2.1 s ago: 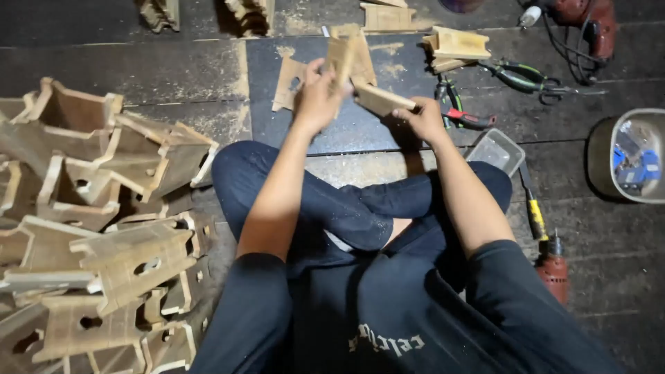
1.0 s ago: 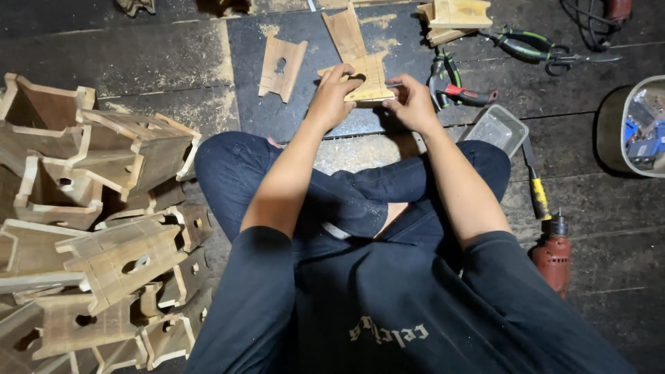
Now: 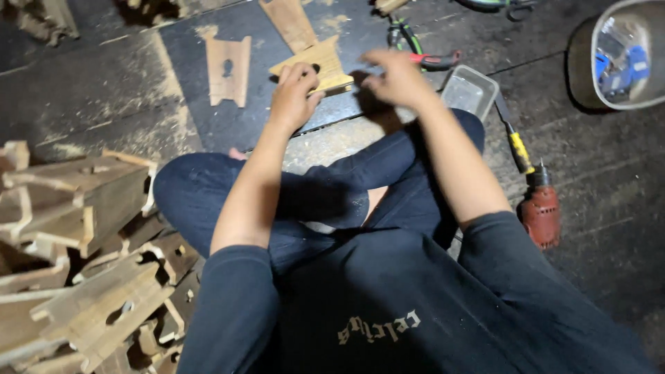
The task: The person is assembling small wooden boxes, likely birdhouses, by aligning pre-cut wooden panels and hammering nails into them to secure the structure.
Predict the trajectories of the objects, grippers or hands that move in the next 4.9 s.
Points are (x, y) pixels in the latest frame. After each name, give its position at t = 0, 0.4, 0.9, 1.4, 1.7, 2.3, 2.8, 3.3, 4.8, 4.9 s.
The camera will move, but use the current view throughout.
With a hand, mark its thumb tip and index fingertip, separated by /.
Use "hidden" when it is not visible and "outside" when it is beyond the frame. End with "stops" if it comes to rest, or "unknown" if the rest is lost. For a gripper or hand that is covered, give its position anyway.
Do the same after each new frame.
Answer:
small clear plastic nail container: (469, 93) (460, 92) (480, 86) (474, 93) stops
right hand: (372, 84)/(364, 58) (479, 89)/(487, 78) (502, 70)/(517, 56) (467, 102)/(474, 97) (482, 64)/(485, 61) (339, 81)/(330, 73) (339, 88)/(325, 79) (340, 90)/(331, 83) (351, 86)/(348, 80) (353, 87)/(348, 81)

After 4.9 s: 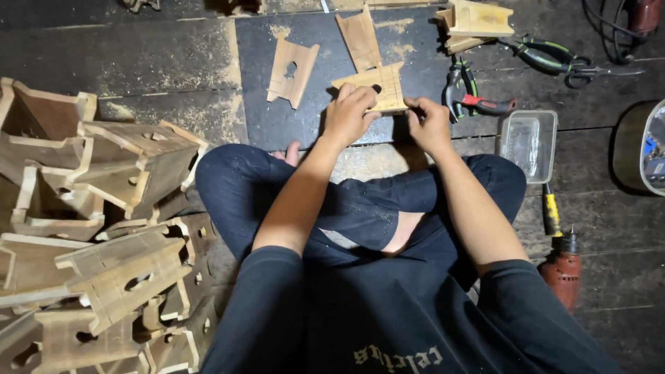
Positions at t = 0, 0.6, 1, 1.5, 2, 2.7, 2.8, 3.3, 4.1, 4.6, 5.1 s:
claw hammer with red and black handle: (477, 103) (477, 103) (477, 103) (477, 103) (477, 103) (466, 105) (468, 104) (465, 106) (419, 116) stops
left hand: (380, 115)/(370, 110) (380, 114)/(368, 111) (379, 115)/(367, 112) (379, 115)/(366, 113) (379, 115)/(367, 111) (379, 116)/(371, 110) (378, 117)/(370, 110) (378, 117)/(366, 113) (377, 117)/(367, 112) (363, 117)/(367, 109) (376, 113)/(370, 113)
right hand: (409, 113)/(406, 106) (405, 114)/(404, 107) (405, 116)/(406, 110) (403, 115)/(405, 114) (405, 114)/(406, 108) (458, 118)/(464, 96) (475, 119)/(470, 103) (466, 116)/(464, 103) (421, 132)/(420, 114) (417, 128)/(419, 116) (416, 127)/(412, 117)

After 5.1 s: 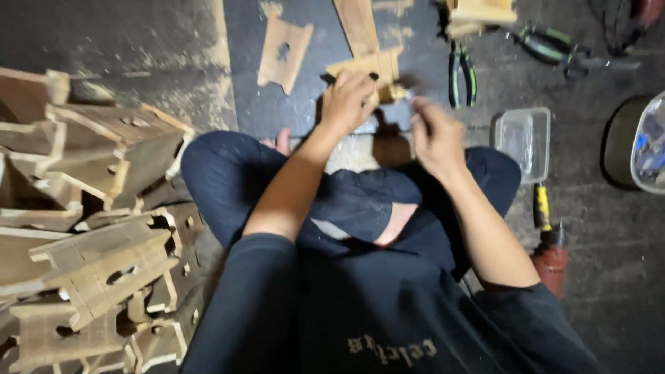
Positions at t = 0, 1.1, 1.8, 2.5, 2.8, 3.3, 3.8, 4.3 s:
yellowish wooden panel with keyhole: (371, 75) (373, 75) (374, 74) (367, 67) (363, 68) (355, 67) (354, 62) (352, 73)
wooden side panel: hidden hidden hidden (376, 90) (370, 94) (359, 94) (361, 89) (359, 102)
claw hammer with red and black handle: (418, 104) (417, 101) (420, 103) (434, 89) (432, 92) (424, 88) stops
left hand: (373, 99)/(366, 99) (372, 101)/(367, 99) (370, 99)/(367, 95) (363, 90)/(360, 79) (348, 90)/(329, 77) (336, 87)/(320, 78) (341, 87)/(325, 77) (335, 98)/(318, 90)
right hand: (416, 115)/(412, 104) (412, 115)/(411, 105) (412, 116)/(411, 113) (431, 98)/(433, 85) (446, 95)/(453, 88) (501, 124)/(500, 115) (502, 128)/(502, 117) (510, 128)/(512, 127)

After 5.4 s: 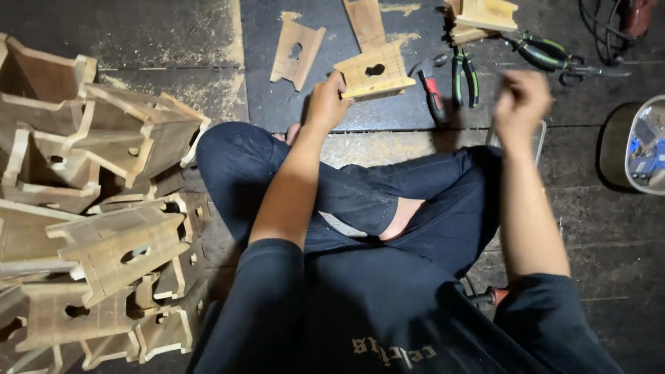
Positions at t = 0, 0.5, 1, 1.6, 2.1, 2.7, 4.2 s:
left hand: (347, 103)/(341, 92) (350, 104)/(343, 93) (349, 104)/(345, 94) (344, 102)/(347, 95) (346, 103)/(348, 94) (356, 112)/(343, 106) (358, 110)/(348, 101)
right hand: (508, 87)/(503, 74) (372, 91)/(363, 80) (373, 89)/(365, 81) (367, 90)/(363, 85) (361, 96)/(360, 93) (383, 92)/(378, 94) (379, 93)/(373, 76)

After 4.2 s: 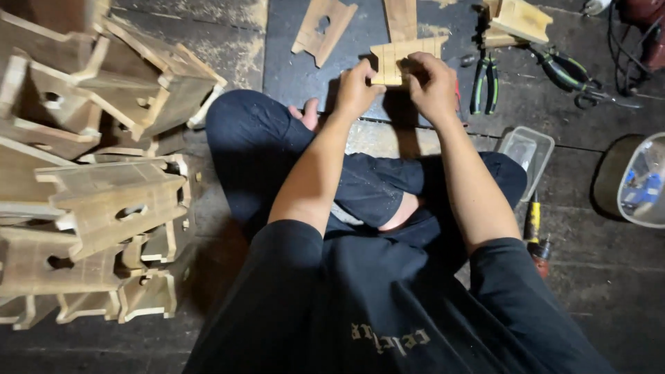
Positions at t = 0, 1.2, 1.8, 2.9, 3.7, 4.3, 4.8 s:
claw hammer with red and black handle: (458, 91) (458, 91) (454, 91) (441, 92) (420, 100) (425, 98) (421, 102)
right hand: (412, 77)/(411, 58) (387, 87)/(379, 82) (441, 116)/(458, 92) (432, 121)/(447, 93) (416, 125)/(421, 101) (415, 120)/(423, 100) (413, 124)/(420, 104)

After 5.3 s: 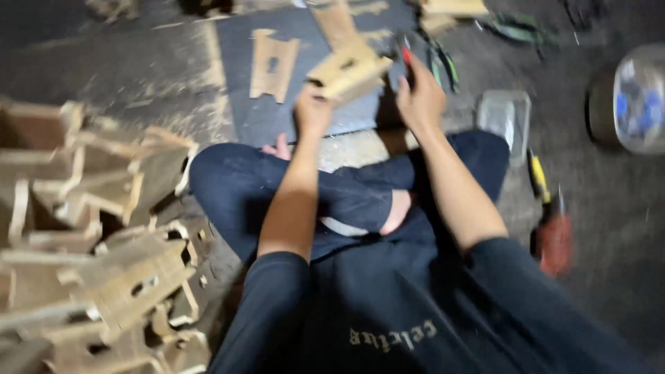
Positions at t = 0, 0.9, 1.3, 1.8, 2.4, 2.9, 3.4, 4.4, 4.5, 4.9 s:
yellowish wooden panel with keyhole: (348, 69) (328, 74) (332, 75) (334, 75) (343, 75) (341, 75) (341, 75) (340, 76) (344, 75) (346, 73)
claw hammer with red and black handle: (407, 58) (399, 82) (399, 82) (399, 82) (399, 82) (399, 82) (399, 82) (399, 82) (399, 82) (407, 83)
left hand: (337, 101)/(325, 95) (316, 96)/(289, 87) (321, 96)/(302, 80) (322, 96)/(306, 81) (337, 93)/(314, 81) (338, 91)/(314, 79) (343, 90)/(320, 78) stops
right hand: (404, 82)/(409, 54) (505, 131)/(506, 134) (503, 122)/(505, 121) (520, 127)/(524, 114) (466, 76)/(478, 63) (358, 89)/(351, 81) (357, 89)/(351, 87) (352, 96)/(344, 85) (371, 95)/(366, 75) (408, 102)/(420, 90)

